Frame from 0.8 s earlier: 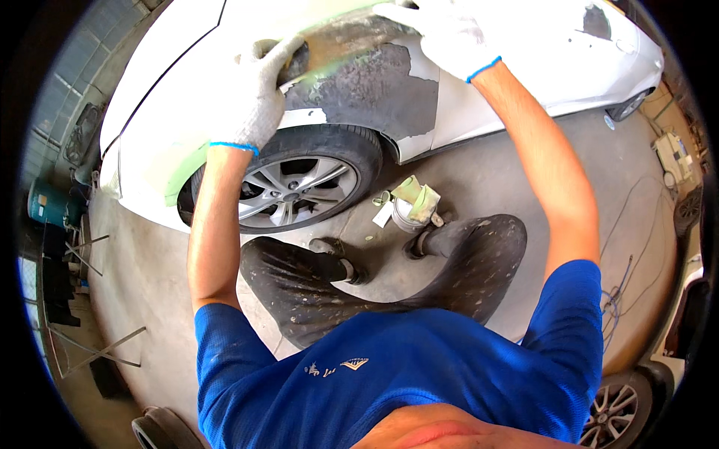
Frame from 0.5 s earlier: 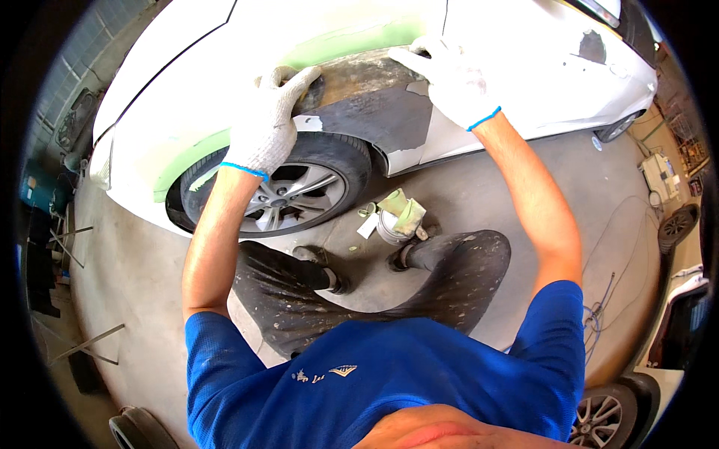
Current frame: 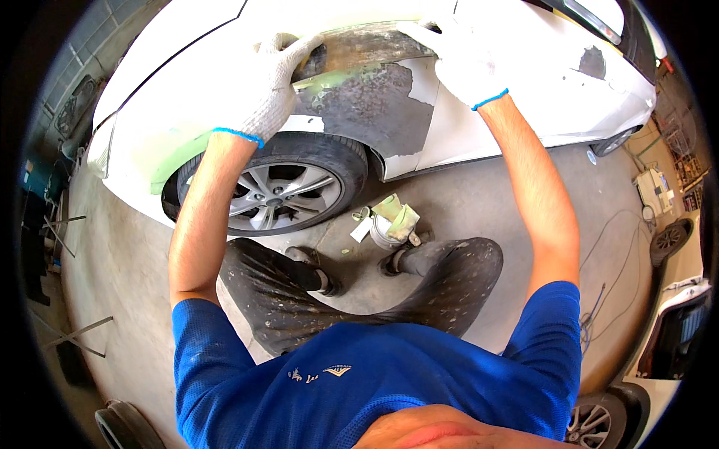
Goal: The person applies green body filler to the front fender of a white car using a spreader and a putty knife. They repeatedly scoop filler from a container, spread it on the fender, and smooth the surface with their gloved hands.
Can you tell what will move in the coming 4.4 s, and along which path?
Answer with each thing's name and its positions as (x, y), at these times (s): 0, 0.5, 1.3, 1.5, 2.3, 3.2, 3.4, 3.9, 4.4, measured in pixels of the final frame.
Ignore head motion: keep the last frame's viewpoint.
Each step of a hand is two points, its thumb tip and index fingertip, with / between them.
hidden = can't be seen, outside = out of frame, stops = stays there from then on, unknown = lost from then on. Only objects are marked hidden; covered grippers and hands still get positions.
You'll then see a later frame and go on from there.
long flexible metal filler spreader: (359, 48) (363, 69) (357, 53) (358, 70) (355, 54) (370, 58) (376, 90) (326, 67) (317, 60)
left hand: (284, 76)/(321, 39) (301, 98)/(328, 61) (290, 83)/(324, 47) (294, 100)/(327, 65) (286, 78)/(322, 45) (307, 86)/(344, 55) (313, 116)/(350, 88) (244, 103)/(288, 65) (240, 97)/(280, 58)
right hand: (445, 51)/(405, 28) (432, 74)/(404, 50) (426, 56)/(391, 34) (418, 71)/(390, 53) (418, 50)/(389, 34) (427, 58)/(402, 41) (428, 90)/(404, 72) (384, 69)/(357, 54) (380, 53)/(347, 39)

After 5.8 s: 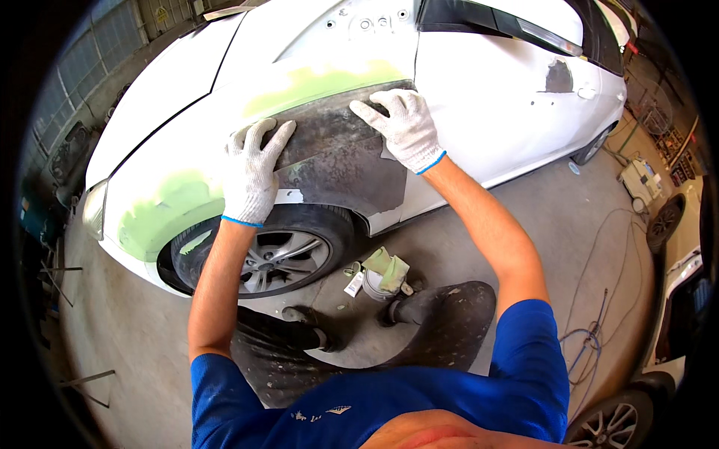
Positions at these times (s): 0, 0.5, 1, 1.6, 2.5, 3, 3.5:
long flexible metal filler spreader: (328, 121) (323, 118) (332, 159) (326, 119) (332, 131) (328, 125) (338, 171)
left hand: (263, 166)/(291, 125) (263, 157)/(288, 119) (275, 190)/(301, 155) (260, 153)/(292, 116) (263, 159)/(301, 123) (260, 143)/(298, 112) (271, 199)/(304, 164)
right hand: (381, 119)/(353, 105) (381, 112)/(352, 98) (391, 146)/(359, 135) (387, 111)/(356, 98) unknown

